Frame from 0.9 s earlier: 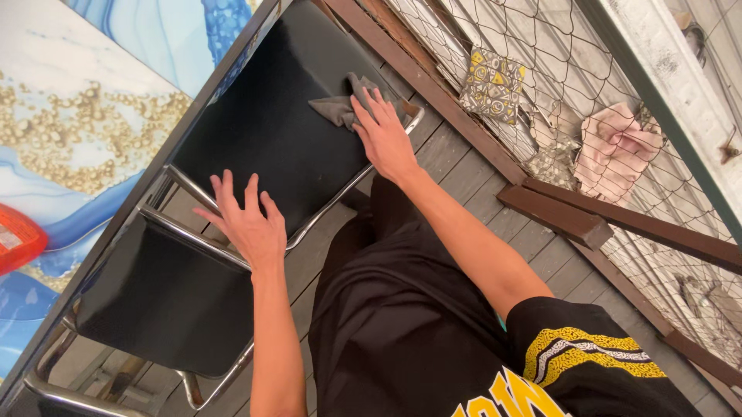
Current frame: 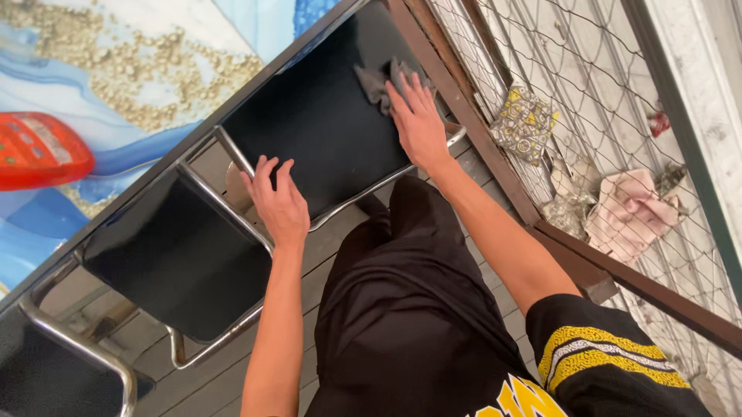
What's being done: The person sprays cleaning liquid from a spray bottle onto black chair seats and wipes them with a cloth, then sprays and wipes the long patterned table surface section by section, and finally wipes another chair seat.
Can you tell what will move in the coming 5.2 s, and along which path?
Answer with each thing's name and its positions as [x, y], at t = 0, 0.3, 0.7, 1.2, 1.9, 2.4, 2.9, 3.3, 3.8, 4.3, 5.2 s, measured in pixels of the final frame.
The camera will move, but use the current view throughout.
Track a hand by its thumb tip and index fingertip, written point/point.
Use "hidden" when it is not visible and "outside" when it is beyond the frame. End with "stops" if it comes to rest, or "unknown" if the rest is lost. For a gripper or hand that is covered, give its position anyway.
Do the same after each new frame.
gray cleaning cloth: [390, 86] [292, 86] [311, 77] [373, 22] [412, 91] [285, 146] [403, 112] [318, 117] [370, 157] [317, 180] [351, 30]
left hand: [287, 177]/[289, 163] [281, 175]/[265, 154] [280, 171]/[271, 156] [277, 180]/[277, 163] [269, 178]/[264, 160] [265, 175]/[258, 163] [265, 173]/[261, 159] [257, 174]/[257, 160] [260, 173]/[261, 161] [256, 175]/[257, 164] [261, 173]/[264, 166]
right hand: [392, 113]/[385, 82] [280, 119]/[264, 90] [322, 109]/[301, 89] [369, 26]/outside [406, 105]/[409, 85] [296, 182]/[273, 168] [418, 133]/[405, 120] [327, 149]/[312, 138] [387, 183]/[370, 171] [342, 208]/[323, 208] [317, 35]/[307, 4]

